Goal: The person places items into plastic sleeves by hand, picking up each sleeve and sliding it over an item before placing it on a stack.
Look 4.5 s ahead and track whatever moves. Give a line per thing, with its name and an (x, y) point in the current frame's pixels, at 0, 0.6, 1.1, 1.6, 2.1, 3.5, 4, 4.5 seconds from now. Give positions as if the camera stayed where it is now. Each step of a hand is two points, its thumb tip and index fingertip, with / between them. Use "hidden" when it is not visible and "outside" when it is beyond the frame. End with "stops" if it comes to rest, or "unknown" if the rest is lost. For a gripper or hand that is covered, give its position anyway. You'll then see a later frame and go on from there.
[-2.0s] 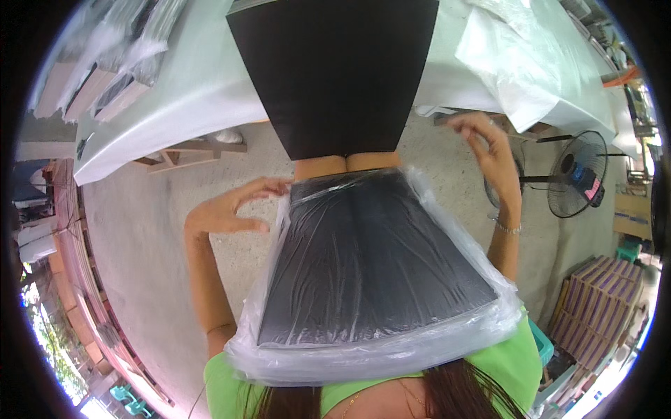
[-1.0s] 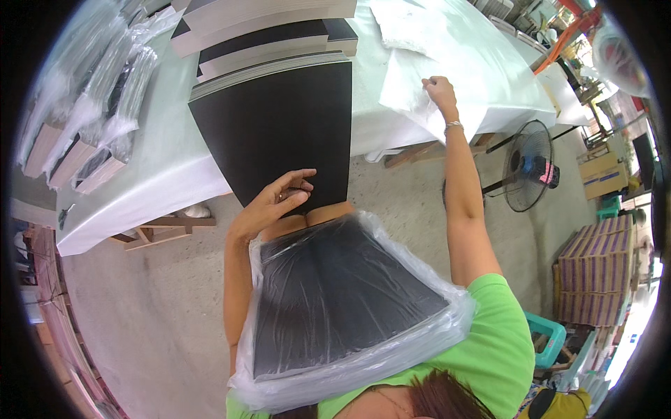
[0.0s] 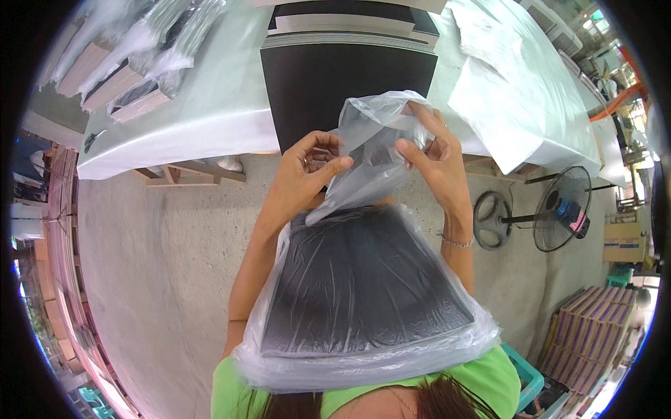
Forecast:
black and white board: (341, 92) (341, 92) (341, 92) (341, 92) (341, 92) (341, 92) (341, 126) (344, 163)
clear plastic sleeve: (372, 147) (359, 166) (328, 150) (358, 177) (336, 187) (332, 114) (344, 77) (344, 126)
left hand: (352, 165)/(341, 144) (353, 156)/(352, 157) (365, 181)/(353, 180) (298, 162)/(301, 165) (343, 148)/(350, 142) (246, 117)/(240, 112) (237, 102)/(253, 59) (232, 131)/(256, 105)
right hand: (398, 145)/(406, 107) (399, 147)/(404, 121) (372, 184)/(363, 171) (466, 121)/(461, 115) (377, 172)/(373, 165) (438, 130)/(443, 92) (457, 86)/(452, 59) (468, 120)/(449, 94)

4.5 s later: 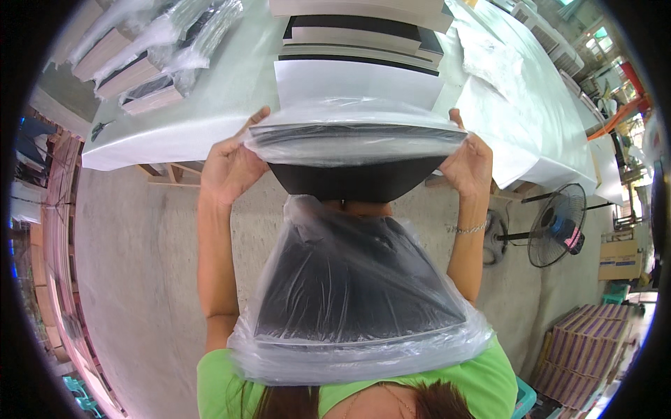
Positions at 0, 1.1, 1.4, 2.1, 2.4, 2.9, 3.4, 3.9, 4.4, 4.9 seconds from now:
black and white board: (351, 166) (351, 263) stops
clear plastic sleeve: (354, 131) (353, 269) stops
clear plastic sleeve: hidden (492, 128) (490, 130) (393, 144) (375, 145) (380, 160) (367, 166) (309, 157) (353, 185) (384, 165)
left hand: (245, 131)/(269, 109) (285, 190)/(286, 188) (288, 171)/(287, 167) (392, 194)/(376, 133) (360, 153)/(347, 135) (335, 145)/(334, 143) (356, 160)/(358, 169) (360, 172)/(355, 176) (320, 164)/(325, 174) (380, 169)/(377, 143)
right hand: (467, 135)/(450, 110) (485, 114)/(491, 113) (488, 118)/(485, 124) (406, 147)/(399, 118) (407, 151)/(408, 100) (418, 150)/(424, 105) (404, 157)/(400, 126) (372, 179)/(361, 162) (422, 162)/(424, 154) (412, 123)/(406, 124)

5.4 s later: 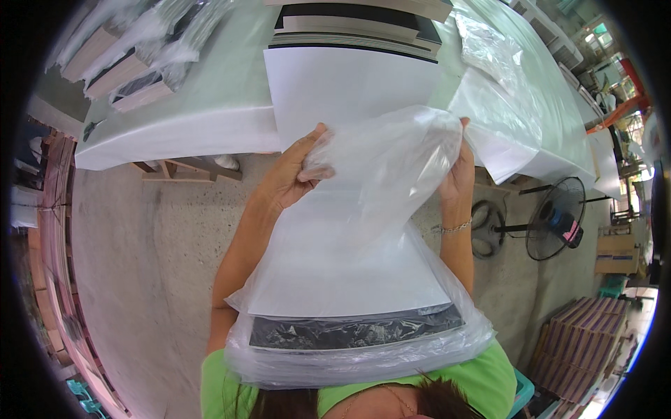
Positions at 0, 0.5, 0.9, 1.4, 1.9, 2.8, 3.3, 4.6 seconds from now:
black and white board: (346, 100) (346, 100) (346, 100) (346, 100) (346, 100) (346, 100) (346, 100) (350, 137)
clear plastic sleeve: (388, 168) (372, 166) (366, 178) (353, 164) (349, 176) (317, 163) (368, 138) (352, 127)
left hand: (315, 127)/(327, 137) (353, 149)/(356, 148) (344, 159)/(343, 163) (307, 117)/(323, 132) (274, 111)/(298, 103) (219, 121)/(231, 102) (274, 142)/(272, 130) (254, 134)/(269, 122)
right hand: (455, 124)/(441, 114) (396, 142)/(389, 124) (415, 142)/(406, 145) (416, 127)/(390, 124) (405, 189)/(372, 193) (391, 169)/(365, 176) (473, 140)/(458, 117) (448, 126)/(437, 115)

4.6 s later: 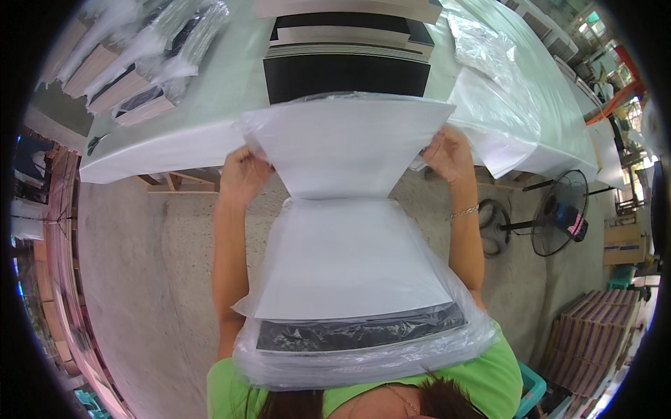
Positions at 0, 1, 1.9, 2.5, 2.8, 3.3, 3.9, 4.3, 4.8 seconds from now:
black and white board: (344, 145) (352, 264) stops
clear plastic sleeve: (346, 134) (355, 270) stops
clear plastic sleeve: hidden (485, 121) (466, 111) (386, 144) (388, 150) (362, 167) (385, 139) (398, 186) (377, 213)
left hand: (254, 145)/(268, 133) (284, 209)/(288, 202) (305, 149)/(312, 137) (335, 146)/(335, 142) (323, 144)/(329, 148) (341, 161)/(346, 163) (255, 144)/(264, 142) (345, 164)/(348, 169) (350, 182)/(345, 184)
right hand: (443, 127)/(430, 117) (472, 111)/(477, 111) (480, 85)/(477, 92) (414, 129)/(409, 84) (425, 127)/(418, 87) (348, 186)/(349, 151) (533, 202)/(537, 198) (478, 141)/(474, 133) (371, 193)/(361, 183)

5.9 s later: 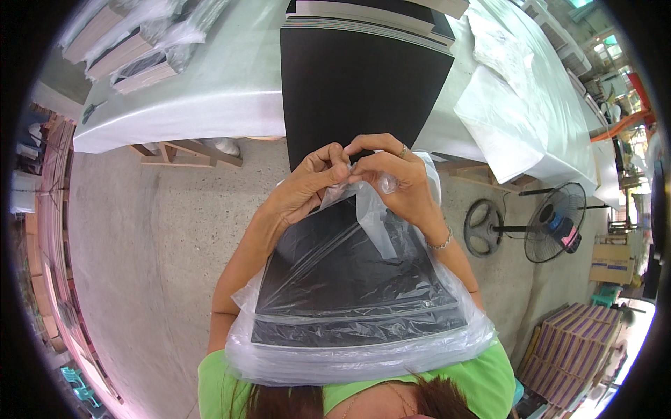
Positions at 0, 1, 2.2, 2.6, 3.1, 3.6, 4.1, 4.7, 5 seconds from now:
black and white board: (361, 94) (361, 94) (361, 94) (361, 94) (361, 94) (363, 134) (356, 187) (350, 241) (350, 241)
clear plastic sleeve: (375, 201) (386, 186) (393, 168) (356, 172) (372, 71) (368, 95) (357, 184) (352, 247) (352, 247)
clear plastic sleeve: hidden hidden (418, 201) (409, 227) (401, 154) (405, 168) (381, 211) (456, 193) (449, 157)
left hand: (347, 163)/(336, 166) (355, 145)/(362, 145) (306, 190)/(334, 176) (256, 144)/(272, 116) (271, 67)/(292, 25) (251, 100)/(262, 53) (268, 174)/(277, 169) (296, 161)/(300, 157) (431, 176)/(423, 138)
right hand: (357, 177)/(360, 168) (394, 180)/(394, 176) (509, 150)/(481, 129) (460, 208)/(450, 195) (471, 97)/(474, 75) (483, 109)/(480, 83) (437, 184)/(428, 171) (530, 139)/(507, 129) (530, 110)/(493, 64)

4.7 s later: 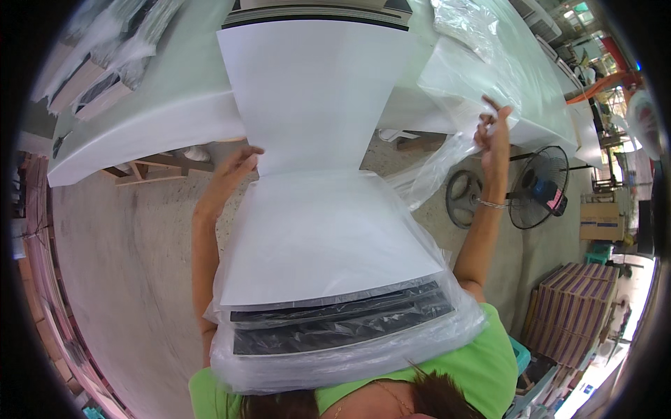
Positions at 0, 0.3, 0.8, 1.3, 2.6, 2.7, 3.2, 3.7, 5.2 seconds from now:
clear plastic sleeve: (432, 170) (414, 135) (343, 121) (321, 139) (329, 175) (325, 173) (329, 132) (333, 151) (318, 55)
left hand: (259, 159)/(264, 154) (397, 157)/(386, 117) (298, 136)/(287, 113) (318, 85)/(309, 99) (343, 124)/(334, 124) (341, 129)/(334, 129) (264, 101)/(267, 106) (277, 101)/(292, 97) (210, 82)/(224, 32)
right hand: (505, 106)/(479, 99) (501, 72)/(454, 28) (402, 124)/(416, 49) (383, 139)/(377, 77) (361, 128)/(351, 98) (357, 130)/(347, 104) (399, 111)/(398, 99) (410, 160)/(393, 160) (436, 60)/(441, 38)

